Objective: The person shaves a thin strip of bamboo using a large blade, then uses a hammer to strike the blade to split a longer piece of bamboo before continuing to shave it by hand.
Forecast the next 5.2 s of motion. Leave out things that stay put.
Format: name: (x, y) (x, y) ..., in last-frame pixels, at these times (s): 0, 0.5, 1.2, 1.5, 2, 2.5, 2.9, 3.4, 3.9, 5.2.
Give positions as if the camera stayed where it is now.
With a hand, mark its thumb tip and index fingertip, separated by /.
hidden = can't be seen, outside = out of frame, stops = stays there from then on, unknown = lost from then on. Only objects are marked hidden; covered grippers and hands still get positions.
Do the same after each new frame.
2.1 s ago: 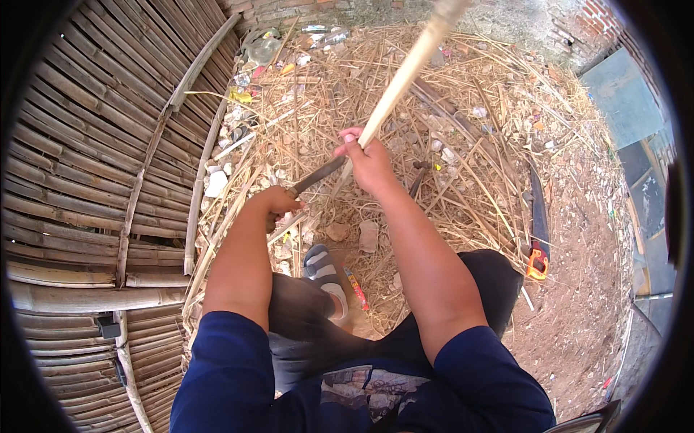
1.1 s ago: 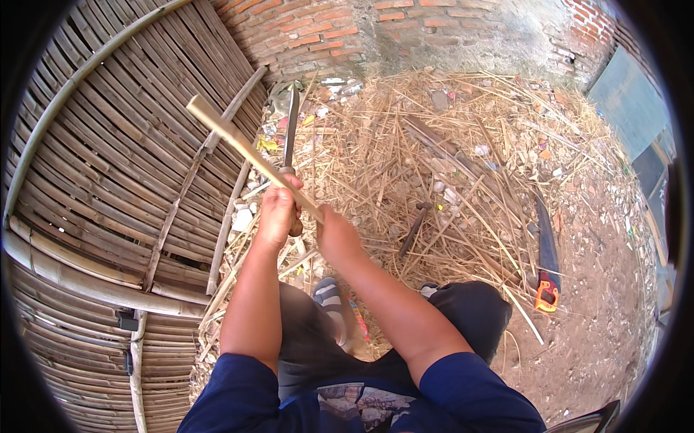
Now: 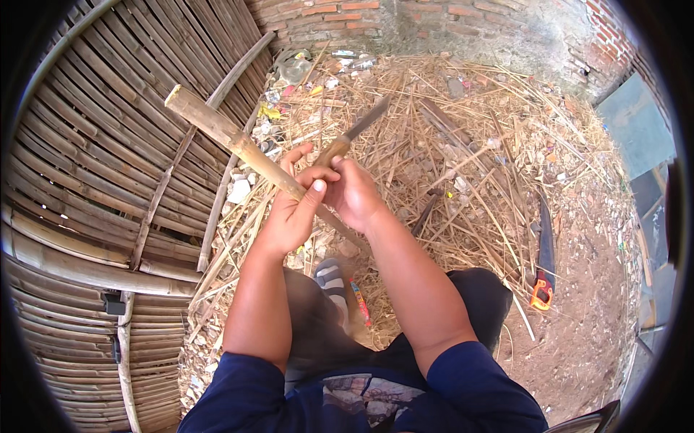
long bamboo strip: (295, 191) (250, 165) (264, 187) (276, 187) (281, 190) (280, 189) (278, 189) (276, 194) (272, 195) (266, 184)
machete with wooden handle: (349, 135) (393, 116) (344, 169) (335, 164) (340, 208) (356, 249) (357, 231) (353, 228) (353, 245) (355, 199)
left hand: (321, 182)/(334, 180) (188, 121)/(241, 119) (205, 152)/(252, 163) (226, 151)/(267, 163) (230, 147)/(267, 159) (224, 148)/(259, 159) (217, 147)/(254, 158) (216, 146)/(249, 155) (207, 152)/(241, 158) (215, 143)/(245, 145)
right hand: (336, 158)/(317, 163) (399, 135)/(380, 146) (351, 199)/(364, 198) (343, 203)/(357, 199) (349, 241)/(363, 239) (366, 271)/(381, 275) (365, 249)/(376, 256) (363, 256)/(376, 260) (364, 264)/(378, 273) (360, 222)/(368, 235)

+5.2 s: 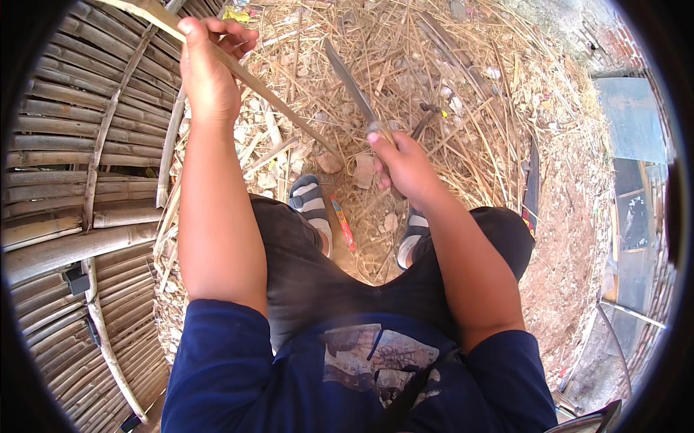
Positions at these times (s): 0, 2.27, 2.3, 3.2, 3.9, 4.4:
long bamboo strip: (247, 78) (246, 72) (244, 73) (219, 84) (212, 85) (221, 85)
machete with wooden handle: (362, 105) (344, 58) (335, 55) (273, 110) (278, 108) (319, 125)
left hand: (176, 24)/(220, 27) (82, 43)/(117, 65) (82, 46)/(117, 65) (86, 60)/(109, 72) (83, 73)/(102, 91) (86, 62)/(103, 86)
right hand: (369, 134)/(374, 150) (358, 126)/(368, 117) (349, 127)/(361, 116) (298, 172)/(309, 158) (306, 169)/(317, 151) (329, 162)/(342, 155)

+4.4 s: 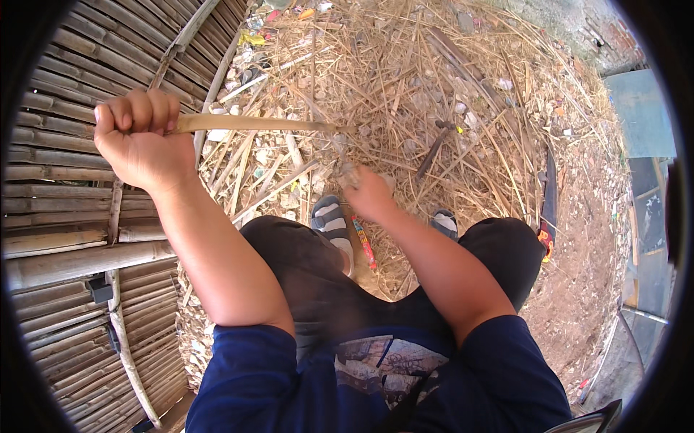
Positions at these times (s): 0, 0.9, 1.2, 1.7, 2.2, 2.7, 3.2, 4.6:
long bamboo strip: (236, 122) (224, 136) (234, 134) (229, 131) (234, 134) (225, 130) (226, 129) (242, 125)
machete with wooden handle: (334, 149) (283, 129) (330, 148) (312, 136) (267, 146) (303, 130) (247, 132) (272, 132)
left hand: (108, 103)/(126, 125) (75, 130)/(94, 151) (91, 127)/(109, 141) (93, 124)/(114, 150) (92, 128)/(109, 153) (91, 123)/(112, 151) (94, 118)/(115, 147) (94, 104)/(117, 127)
right hand: (346, 185)/(357, 177) (312, 188)/(319, 176) (344, 192)/(351, 183) (325, 185)/(335, 176) (307, 195)/(312, 178) (317, 179)/(327, 173) (284, 188)/(296, 174) (295, 189)/(306, 174)

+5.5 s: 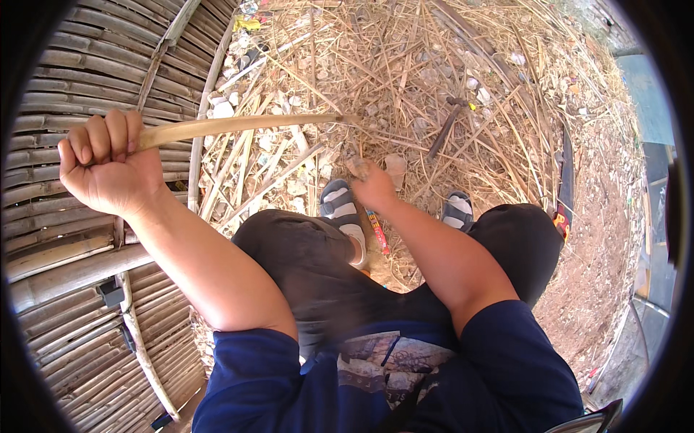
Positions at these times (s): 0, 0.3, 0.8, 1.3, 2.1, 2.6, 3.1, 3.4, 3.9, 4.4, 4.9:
long bamboo strip: (219, 126) (226, 124) (217, 142) (222, 139) (221, 138) (224, 131) (225, 121) (214, 146) (210, 153) (191, 162) (189, 156)
machete with wooden handle: (345, 139) (299, 124) (302, 117) (302, 130) (253, 144) (270, 127) (322, 133) (247, 126) (241, 149) (289, 142) (304, 140)
left hand: (70, 140)/(89, 164) (62, 141)/(84, 159) (40, 198)/(66, 228) (45, 188)/(70, 209) (41, 189)/(69, 208) (41, 167)/(66, 186) (66, 136)/(84, 157) unknown
right hand: (354, 179)/(362, 168) (321, 176)/(330, 165) (322, 169)/(328, 158) (322, 177)/(330, 165) (297, 193)/(300, 167) (304, 187)/(310, 166) (331, 177)/(337, 162) (285, 190)/(296, 176) (284, 203)/(290, 184) (312, 189)/(321, 175) (322, 187)/(329, 175)

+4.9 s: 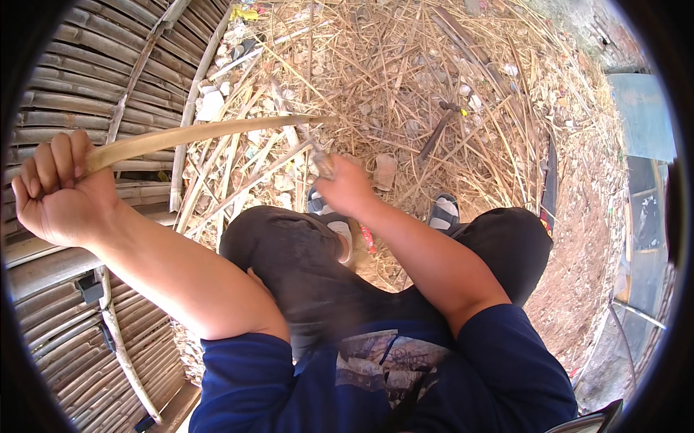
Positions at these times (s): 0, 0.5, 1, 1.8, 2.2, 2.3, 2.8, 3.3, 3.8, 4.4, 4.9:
long bamboo strip: (190, 134) (189, 134) (200, 127) (203, 127) (204, 124) (200, 125) (203, 127) (205, 125) (207, 123) (206, 124) (205, 132)
machete with wooden handle: (304, 131) (333, 138) (293, 141) (321, 135) (289, 133) (329, 138) (250, 129) (250, 120) (298, 123) (322, 135) (320, 141)
right hand: (319, 181)/(326, 170) (332, 180)/(341, 162) (308, 183)/(313, 165) (331, 172)/(338, 156) (309, 178)/(316, 163) (333, 176)/(342, 164) (299, 178)/(305, 161) (290, 177)/(296, 157) (313, 173)/(320, 158) (329, 173)/(337, 157) (321, 184)/(331, 172)

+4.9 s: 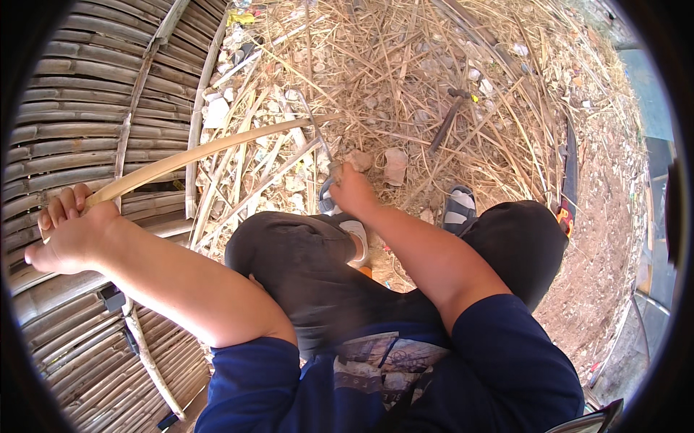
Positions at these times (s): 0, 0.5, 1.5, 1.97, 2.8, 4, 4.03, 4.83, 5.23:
long bamboo strip: (195, 154) (193, 153) (189, 140) (194, 144) (190, 151) (200, 152) (200, 151) (188, 148) (189, 148)
machete with wooden handle: (322, 142) (281, 144) (301, 133) (331, 130) (269, 126) (339, 129) (337, 126) (302, 127) (301, 135)
left hand: (34, 244)/(49, 222) (46, 232)/(49, 219) (32, 210)/(41, 197) (25, 216)/(45, 229) (31, 222)/(52, 237) (31, 240)/(50, 253) (30, 239)/(49, 252) (31, 212)/(39, 201) (32, 212)/(40, 204)
right hand: (327, 185)/(336, 173) (309, 191)/(315, 172) (313, 175)/(322, 159) (332, 176)/(341, 162) (297, 179)/(301, 159) (346, 174)/(354, 159) (348, 174)/(357, 160) (319, 173)/(326, 159) (318, 179)/(322, 162)

